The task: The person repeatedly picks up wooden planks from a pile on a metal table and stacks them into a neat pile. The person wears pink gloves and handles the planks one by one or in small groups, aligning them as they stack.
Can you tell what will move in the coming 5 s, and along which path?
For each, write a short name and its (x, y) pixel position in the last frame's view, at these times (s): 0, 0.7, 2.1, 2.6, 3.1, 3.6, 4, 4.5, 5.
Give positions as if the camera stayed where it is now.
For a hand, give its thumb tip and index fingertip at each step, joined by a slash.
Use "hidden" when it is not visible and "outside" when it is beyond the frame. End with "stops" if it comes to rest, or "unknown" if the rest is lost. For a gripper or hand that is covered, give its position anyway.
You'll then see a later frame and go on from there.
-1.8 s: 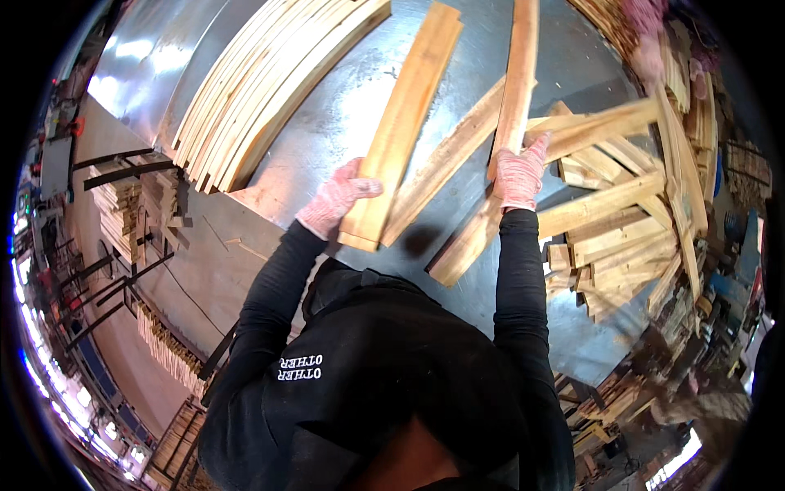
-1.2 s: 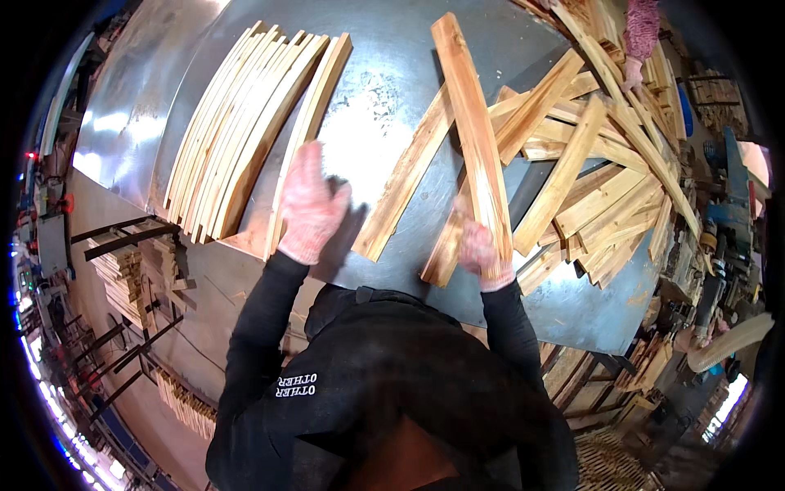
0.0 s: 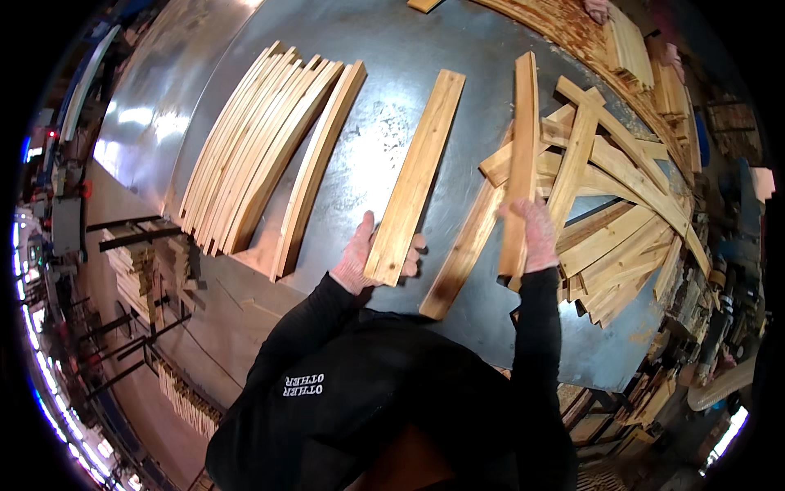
wooden plank with reddish grain: (417, 174) (435, 183) (342, 164) stops
pale wooden plank: (412, 182) (425, 180) (227, 139) stops
orange-toned wooden plank: (522, 166) (491, 195) (413, 197) (503, 161) (505, 174) (497, 214) (445, 176) (411, 182) (445, 190)
wooden plank with dark end: (470, 239) (470, 239) (452, 201) (458, 219) stops
long wooden plank: hidden hidden (444, 160) (380, 40) outside stops
wooden plank with knot: hidden hidden (488, 41) (488, 41) (500, 29) (462, 89) (410, 160) (405, 138) (393, 173)
light wooden plank: hidden (544, 177) (544, 177) (544, 177) (553, 169) (521, 152) (459, 176) (438, 180) (460, 194)
left hand: (367, 211)/(416, 224) (425, 248)/(418, 234) (368, 256)/(337, 223) (368, 125)/(338, 102) (466, 45)/(463, 14) (446, 104)/(446, 123) (416, 196)/(402, 198) (403, 209)/(387, 203) (390, 223)/(373, 205)
right hand: (514, 197)/(511, 187) (475, 195)/(493, 186) (424, 208)/(405, 201) (480, 194)/(482, 186) (468, 206)/(521, 204) (470, 282)/(508, 251) (430, 254)/(443, 226) (419, 184)/(443, 178) (432, 209)/(453, 202)

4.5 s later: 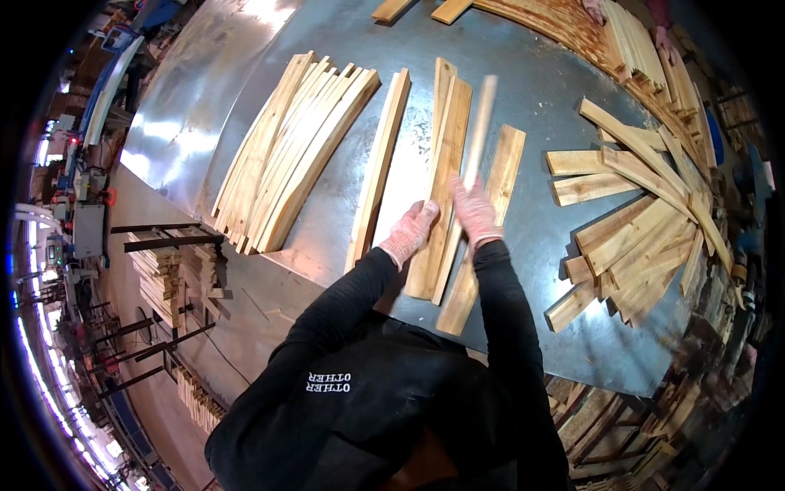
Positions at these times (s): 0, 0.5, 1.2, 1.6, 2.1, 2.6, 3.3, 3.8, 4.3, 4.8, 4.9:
wooden plank with reddish grain: (378, 166) (378, 166) (378, 166) (378, 166) (378, 184) (401, 185) (324, 131) (250, 68) (264, 20) stops
orange-toned wooden plank: (443, 184) (476, 193) (450, 199) (437, 195) (423, 186) (437, 167) (424, 173) stops
wooden plank with knot: (435, 141) (425, 175) (316, 128) (265, 142) stops
light wooden plank: (467, 184) (489, 198) (464, 195) (456, 193) (441, 185) (451, 154) hidden hidden hidden hidden hidden
yellowish wooden plank: hidden hidden hidden hidden hidden hidden (598, 132) (537, 104) (515, 93) outside (485, 20)
left hand: (436, 209)/(420, 205) (424, 223)/(406, 207) (308, 219)/(292, 203) (309, 204)/(285, 180) (361, 228)/(387, 218) (383, 221)/(396, 213) (308, 196)/(305, 177) (233, 126)/(225, 114) (233, 65)/(220, 65) (470, 123)/(450, 70) (495, 121)/(484, 93)
right hand: (452, 184)/(473, 180) (464, 209)/(484, 203) (432, 213)/(459, 200) (417, 210)/(442, 207) (403, 191)/(437, 182) (418, 227)/(407, 224) (474, 192)/(485, 170) (523, 137)/(539, 105) (530, 82)/(525, 61) (474, 43)/(499, 31) (490, 61)/(502, 46)

